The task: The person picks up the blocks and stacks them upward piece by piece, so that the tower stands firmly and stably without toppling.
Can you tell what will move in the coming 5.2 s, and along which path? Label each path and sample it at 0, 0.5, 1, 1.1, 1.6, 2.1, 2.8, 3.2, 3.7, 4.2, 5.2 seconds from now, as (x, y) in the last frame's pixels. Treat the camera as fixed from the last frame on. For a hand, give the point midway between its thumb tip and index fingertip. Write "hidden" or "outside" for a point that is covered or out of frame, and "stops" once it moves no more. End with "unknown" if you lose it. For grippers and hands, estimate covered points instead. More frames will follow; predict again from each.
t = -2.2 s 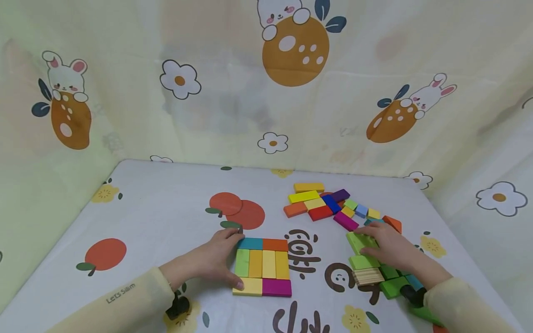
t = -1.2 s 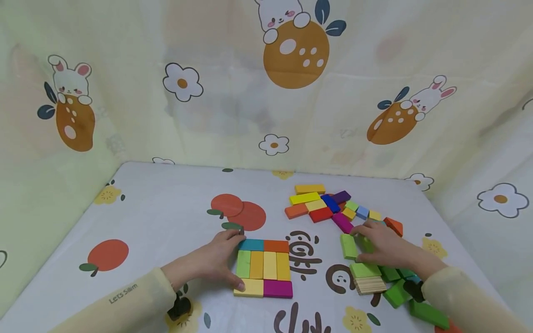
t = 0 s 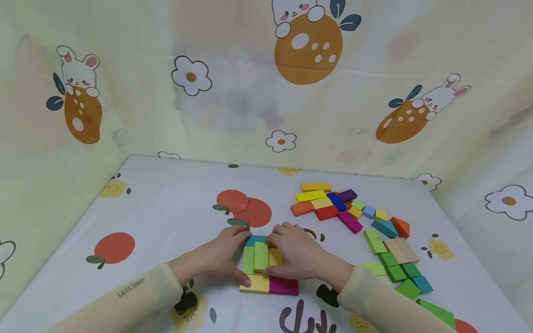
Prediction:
light green block: (375, 241) (375, 241) (375, 241) (375, 241) (376, 242) (376, 242) (359, 246) (358, 246) (318, 252) (286, 259) (284, 260)
right hand: (274, 256) (270, 259) (272, 257) (276, 255) (349, 238) (378, 241) (362, 245) (363, 247) (326, 251) (295, 257) (289, 257)

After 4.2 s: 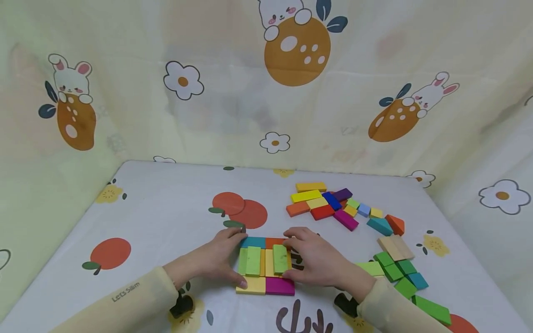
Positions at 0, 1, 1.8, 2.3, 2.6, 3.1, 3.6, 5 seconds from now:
right hand: (290, 257) (285, 257) (265, 258) (268, 252) (286, 254) (289, 258) (291, 254) (328, 186)

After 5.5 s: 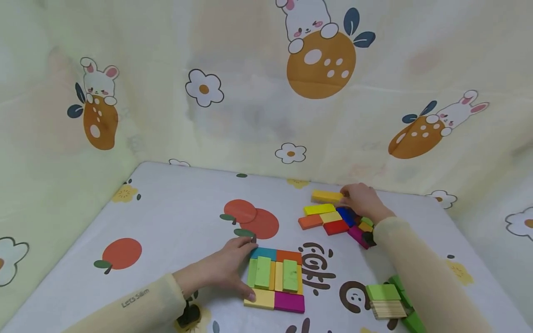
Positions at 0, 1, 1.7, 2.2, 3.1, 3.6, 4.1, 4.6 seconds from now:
long orange-yellow block: (328, 197) (279, 255) (279, 260) stops
right hand: (345, 199) (304, 258) (303, 261) (303, 262) (301, 264) (301, 265) (301, 265) (319, 228)

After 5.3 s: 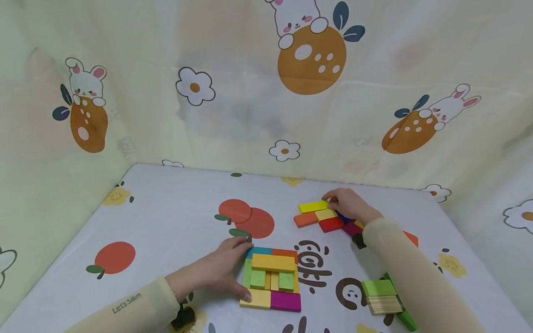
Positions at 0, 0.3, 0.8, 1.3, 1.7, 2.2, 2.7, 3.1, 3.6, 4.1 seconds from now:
long bright yellow block: (313, 206) (311, 204) (309, 202) (309, 196) (292, 244) (273, 274) stops
right hand: (333, 202) (331, 202) (329, 202) (329, 199) (318, 241) (301, 272) (300, 275) (297, 268) (287, 263) (287, 266)

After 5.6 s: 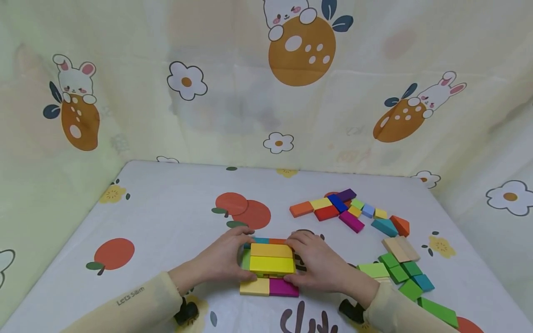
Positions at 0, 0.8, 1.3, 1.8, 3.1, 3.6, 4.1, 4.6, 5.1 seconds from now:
red block: (326, 213) (326, 213) (326, 213) (326, 213) (326, 213) (326, 213) (323, 221) (316, 233) (311, 233)
right hand: (291, 257) (292, 258) (292, 258) (292, 258) (297, 250) (338, 212) (335, 222) (324, 231) (319, 233)

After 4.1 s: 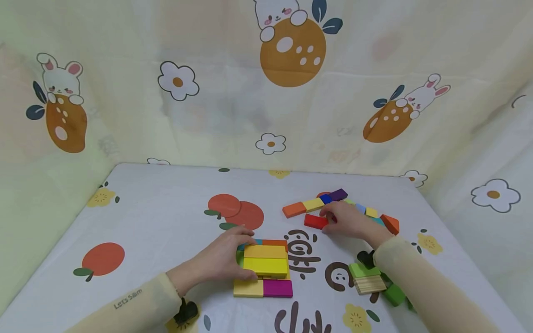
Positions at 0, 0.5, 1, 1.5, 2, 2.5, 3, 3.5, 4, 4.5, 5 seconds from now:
red block: (316, 221) (309, 233) (305, 233) (264, 253) (260, 255) stops
short pale yellow block: (313, 203) (313, 203) (313, 203) (313, 203) (313, 203) (313, 203) (313, 203) (313, 203) (312, 204) (313, 224) (307, 233)
right hand: (327, 222) (317, 231) (312, 233) (276, 253) (272, 255) (272, 255) (272, 254) (275, 244) (320, 202) (320, 224) (316, 231)

